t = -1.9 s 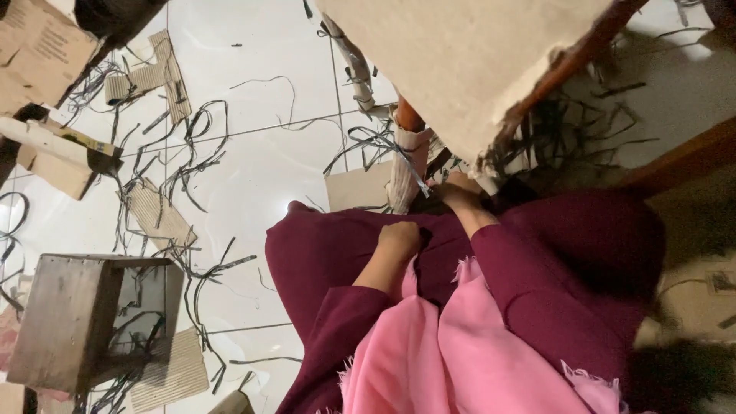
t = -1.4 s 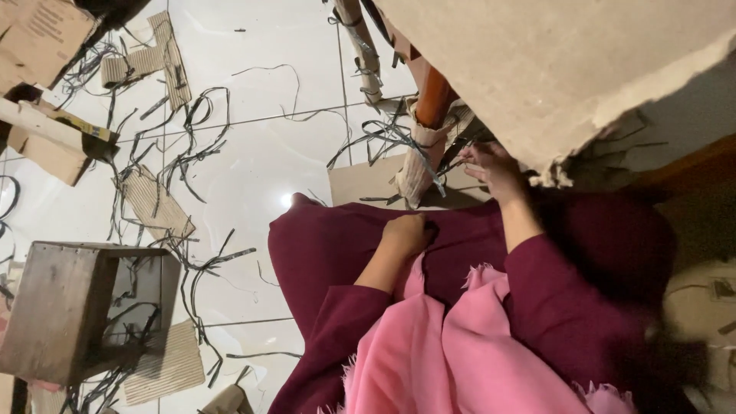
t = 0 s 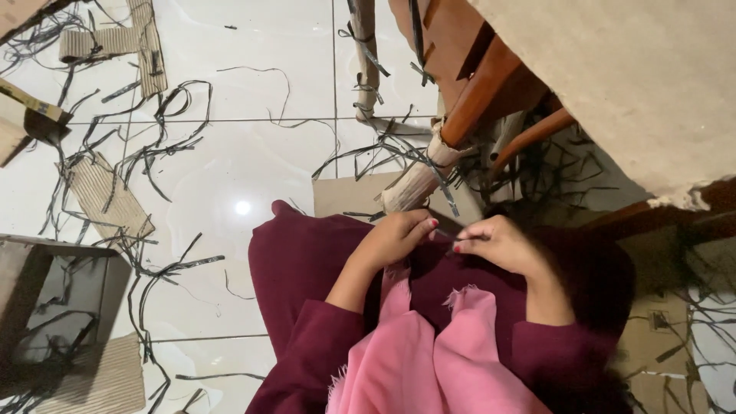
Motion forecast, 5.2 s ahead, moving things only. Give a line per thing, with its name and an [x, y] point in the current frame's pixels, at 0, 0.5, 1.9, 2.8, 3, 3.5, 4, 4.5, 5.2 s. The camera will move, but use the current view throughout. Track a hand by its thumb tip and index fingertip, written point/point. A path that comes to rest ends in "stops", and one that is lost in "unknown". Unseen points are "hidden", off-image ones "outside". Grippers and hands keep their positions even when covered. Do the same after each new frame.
black plastic raffia string: [446, 235] [488, 155] [407, 179] [398, 169] [403, 184] [420, 206] [441, 210] [412, 217] [410, 193]
left hand: [435, 219]/[431, 235] [393, 188]/[392, 172] [403, 182]/[406, 177] [420, 176]/[412, 166] [397, 187]/[399, 184] [422, 196]/[426, 194] [431, 198]/[434, 195] [432, 202]/[436, 197] [426, 180]/[422, 176]
right hand: [452, 249]/[451, 246] [507, 162]/[505, 153] [431, 183]/[447, 165] [433, 183]/[439, 192] [433, 183]/[445, 194] [439, 184]/[444, 191] [452, 205]/[452, 202] [428, 214]/[424, 204] [437, 199]/[424, 195]

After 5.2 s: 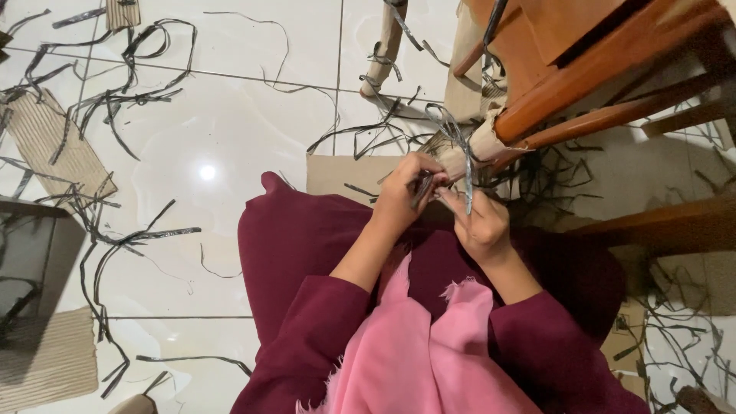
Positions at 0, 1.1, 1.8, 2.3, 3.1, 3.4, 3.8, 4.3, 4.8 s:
black plastic raffia string: [427, 186] [433, 183] [430, 186] [427, 180] [441, 182] stops
left hand: [446, 175]/[442, 169] [422, 178]/[429, 184] [404, 178]/[398, 185] [419, 179]/[404, 169] [440, 194]/[444, 189] [442, 186]/[439, 190] [436, 187]/[431, 187] [428, 175]/[432, 171] [423, 171]/[421, 174]
right hand: [455, 196]/[440, 190] [444, 191]/[444, 187] [452, 210]/[453, 210] [451, 186]/[455, 191] [437, 201]/[439, 201] [444, 188]/[458, 185] [445, 185]/[449, 182] [458, 194]/[462, 188] [469, 192]/[450, 183]

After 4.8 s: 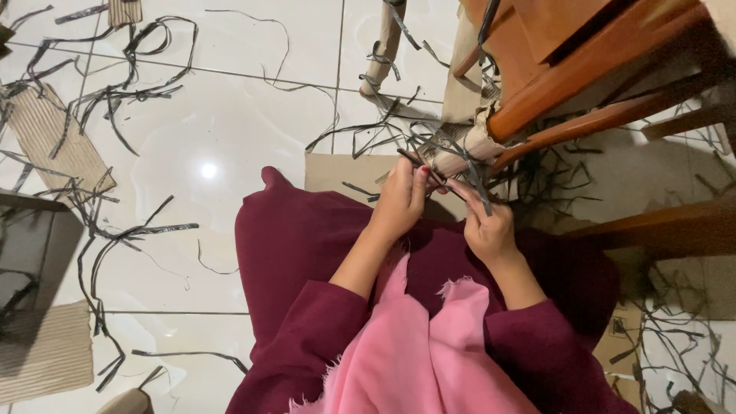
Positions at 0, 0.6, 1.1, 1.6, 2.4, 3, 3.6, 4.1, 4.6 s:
left hand: [422, 170]/[420, 174] [433, 169]/[428, 161] [436, 191]/[420, 167] [438, 186]/[413, 167] [432, 183]/[410, 159] [434, 184]/[404, 160] stops
right hand: [468, 192]/[448, 183] [460, 188]/[438, 181] [452, 184]/[444, 183] [452, 183]/[436, 177] [443, 183]/[445, 183] [433, 190]/[440, 182] [442, 184]/[444, 183] stops

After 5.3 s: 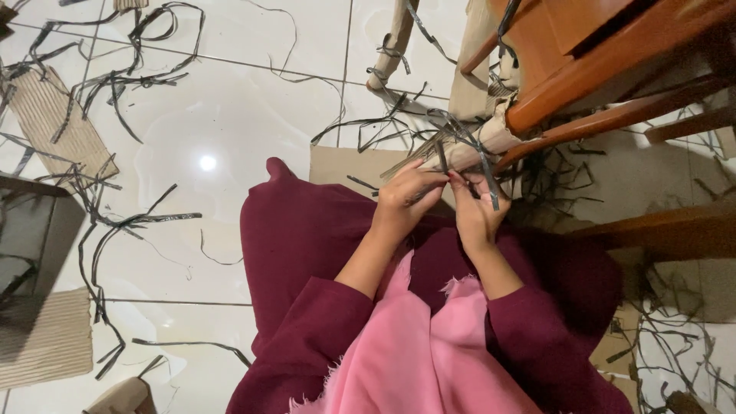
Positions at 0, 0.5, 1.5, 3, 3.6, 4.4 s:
left hand: [442, 184]/[449, 178] [446, 181]/[449, 175] [441, 180]/[427, 175] [423, 237]/[417, 236] [433, 244]/[423, 238] [340, 202]/[332, 202]
right hand: [452, 172]/[453, 175] [453, 176]/[451, 179] [445, 181]/[448, 177] [423, 231]/[430, 232] [442, 249]/[449, 249] [333, 147]/[327, 132]

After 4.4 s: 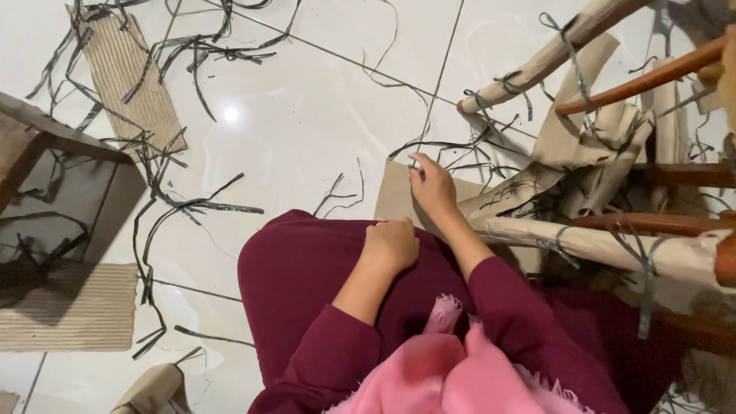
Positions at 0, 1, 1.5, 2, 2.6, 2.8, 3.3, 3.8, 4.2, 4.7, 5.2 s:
black plastic raffia string: [414, 164] [489, 259] [559, 259] [561, 232] [545, 224] [579, 246] [475, 227] [501, 236] [510, 238] [523, 249] [521, 247]
left hand: [416, 240]/[403, 233] [500, 263]/[503, 276] [505, 246]/[513, 250] [506, 222]/[496, 188] [499, 208]/[494, 179] [512, 206]/[512, 178] [475, 218]/[476, 218] [500, 241]/[492, 244] [519, 260]/[512, 257] [516, 261]/[533, 253] [516, 250]/[524, 252]
right hand: [413, 173]/[410, 156] [485, 264]/[486, 245] [597, 269]/[589, 262] [571, 220]/[568, 214] [541, 205]/[536, 210] [561, 225]/[553, 236] [513, 240]/[507, 240] [512, 235]/[510, 234] [510, 225]/[499, 227] [521, 268]/[509, 255] [523, 262]/[519, 257]

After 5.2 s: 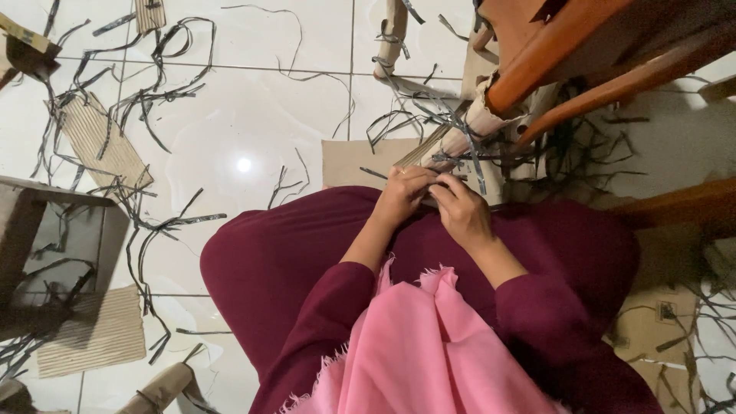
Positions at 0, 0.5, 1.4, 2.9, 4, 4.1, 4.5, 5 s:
left hand: [432, 183]/[439, 182] [428, 183]/[430, 177] [423, 179]/[422, 175] [412, 184]/[419, 178] [409, 160]/[427, 170] [415, 162]/[425, 167] [436, 177]/[433, 176] [432, 172]/[430, 170]
right hand: [438, 191]/[432, 187] [437, 181]/[434, 181] [437, 178]/[432, 175] [434, 186]/[435, 182] [456, 175]/[456, 176] [458, 175]/[456, 174] [457, 176]/[456, 175] [435, 191]/[445, 181]

